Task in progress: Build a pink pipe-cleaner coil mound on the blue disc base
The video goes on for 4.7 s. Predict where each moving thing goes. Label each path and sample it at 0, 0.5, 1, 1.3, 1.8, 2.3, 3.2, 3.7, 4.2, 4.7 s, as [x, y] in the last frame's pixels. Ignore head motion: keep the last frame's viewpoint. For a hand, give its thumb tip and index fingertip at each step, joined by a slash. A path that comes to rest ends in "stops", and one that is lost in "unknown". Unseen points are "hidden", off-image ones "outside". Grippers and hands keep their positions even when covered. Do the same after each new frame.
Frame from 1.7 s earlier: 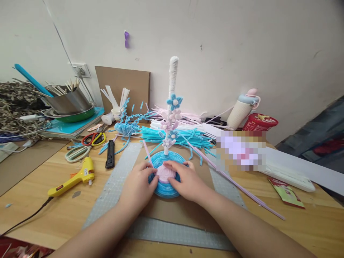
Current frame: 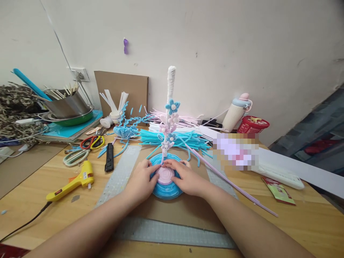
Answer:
left hand: [157, 174]/[163, 167] [159, 172]/[165, 168] [159, 172]/[165, 167] [159, 172]/[164, 166] [160, 174]/[172, 169] [158, 171]/[159, 168] [158, 174]/[163, 166] [158, 174]/[162, 167] [155, 174]/[162, 168] [149, 175]/[157, 178]
right hand: [175, 178]/[163, 165] [172, 175]/[163, 162] [170, 163]/[170, 167] [175, 166]/[169, 167] [178, 169]/[172, 170] [179, 171]/[173, 171] [179, 171]/[173, 171] [177, 175]/[171, 176] [173, 184]/[160, 175] [167, 194]/[158, 180]

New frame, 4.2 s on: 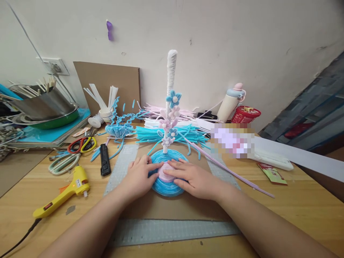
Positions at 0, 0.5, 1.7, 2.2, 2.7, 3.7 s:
yellow hot glue gun: [73, 187] [73, 187] hidden [125, 175] [126, 182] [126, 182]
left hand: [157, 173]/[163, 165] [151, 175]/[159, 177] unknown
right hand: [178, 181]/[163, 173] [173, 192]/[162, 179] [173, 192]/[162, 180] [173, 192]/[162, 181] [172, 193]/[162, 179] [186, 164]/[178, 159]

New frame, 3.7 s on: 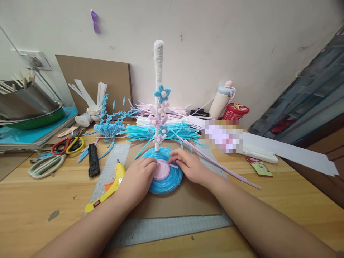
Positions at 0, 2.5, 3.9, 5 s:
yellow hot glue gun: [114, 183] [186, 214] [195, 165] [199, 175]
left hand: [155, 168]/[159, 168] [155, 176]/[165, 165] [164, 173]/[167, 162] [162, 170]/[167, 163]
right hand: [177, 162]/[169, 157] [203, 240]/[197, 229] [190, 166]/[189, 176] [192, 180]/[196, 189]

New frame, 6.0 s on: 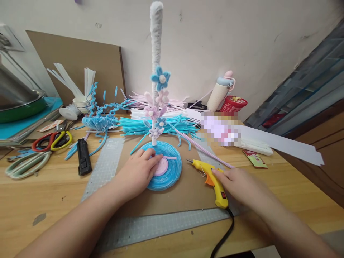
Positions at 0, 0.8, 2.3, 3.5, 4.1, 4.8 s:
right hand: [210, 170]/[226, 189] [175, 162]/[173, 163] [172, 168]/[169, 169] [171, 168]/[170, 169] [170, 168]/[166, 162] [168, 167]/[166, 167]

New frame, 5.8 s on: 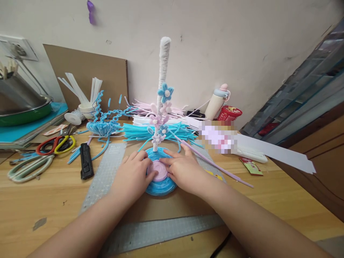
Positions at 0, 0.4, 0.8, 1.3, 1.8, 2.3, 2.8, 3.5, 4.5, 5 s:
left hand: [155, 171]/[151, 168] [154, 171]/[156, 167] [152, 172]/[156, 163] [152, 174]/[158, 164] [152, 174]/[157, 164] [149, 188]/[154, 175] [147, 195]/[157, 183] [159, 201]/[163, 181] [159, 179]/[155, 164] [159, 190]/[169, 176]

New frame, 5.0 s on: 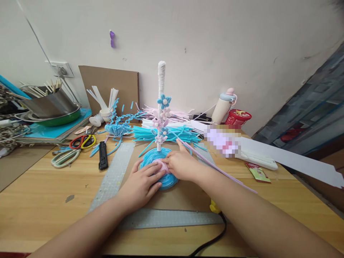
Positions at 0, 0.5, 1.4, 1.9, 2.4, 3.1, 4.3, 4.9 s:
yellow hot glue gun: [214, 206] [214, 206] [214, 206] [214, 206] [214, 206] [214, 206] [211, 185] [212, 177]
straight pink pipe cleaner: [218, 168] [218, 168] [218, 168] [218, 168] [203, 154] [277, 160] [154, 215] [150, 172]
left hand: [159, 183]/[169, 172] [159, 183]/[168, 173] [164, 185]/[171, 175] [160, 186]/[170, 175] [159, 186]/[169, 176] [155, 179]/[164, 166] [152, 203]/[161, 216] [160, 180]/[171, 175]

